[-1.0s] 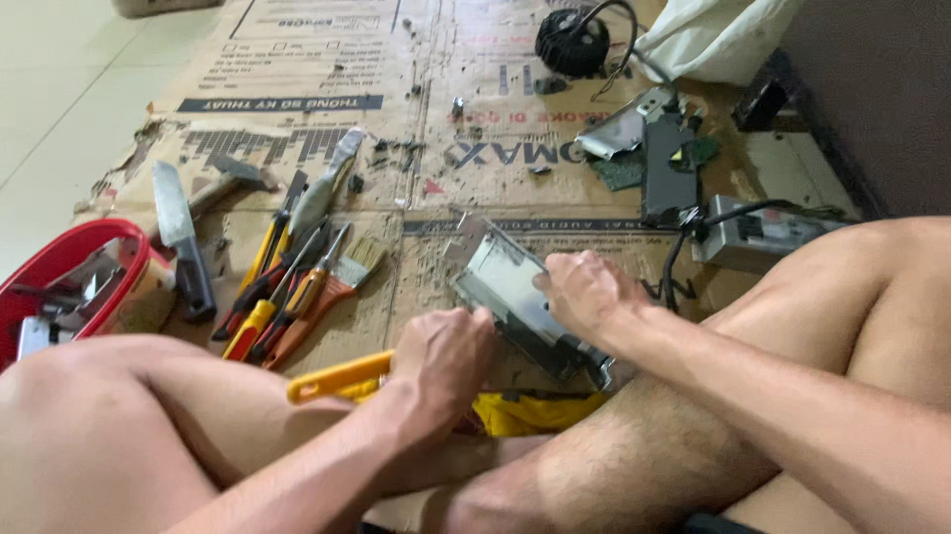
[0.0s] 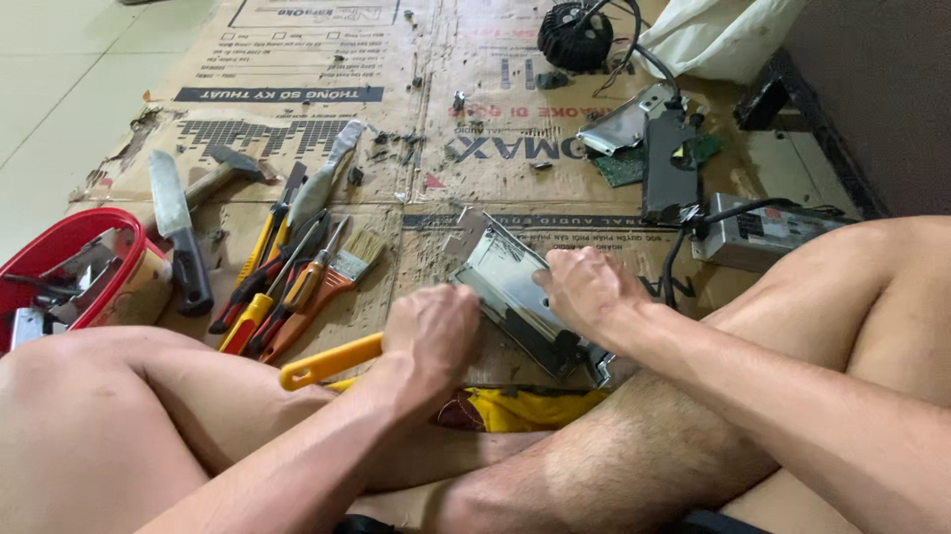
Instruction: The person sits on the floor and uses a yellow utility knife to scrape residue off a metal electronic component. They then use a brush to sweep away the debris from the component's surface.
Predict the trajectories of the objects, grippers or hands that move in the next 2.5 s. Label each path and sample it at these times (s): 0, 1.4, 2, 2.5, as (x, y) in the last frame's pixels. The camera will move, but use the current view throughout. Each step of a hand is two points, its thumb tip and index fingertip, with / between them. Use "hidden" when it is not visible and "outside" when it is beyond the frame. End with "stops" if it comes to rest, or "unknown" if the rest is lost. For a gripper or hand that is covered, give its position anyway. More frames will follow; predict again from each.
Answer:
yellow-handled utility knife: (366, 350) (354, 302) (353, 330) (361, 362)
left hand: (454, 317)/(450, 326) (441, 284)/(437, 294) (471, 338)/(446, 355) (309, 264)/(300, 265)

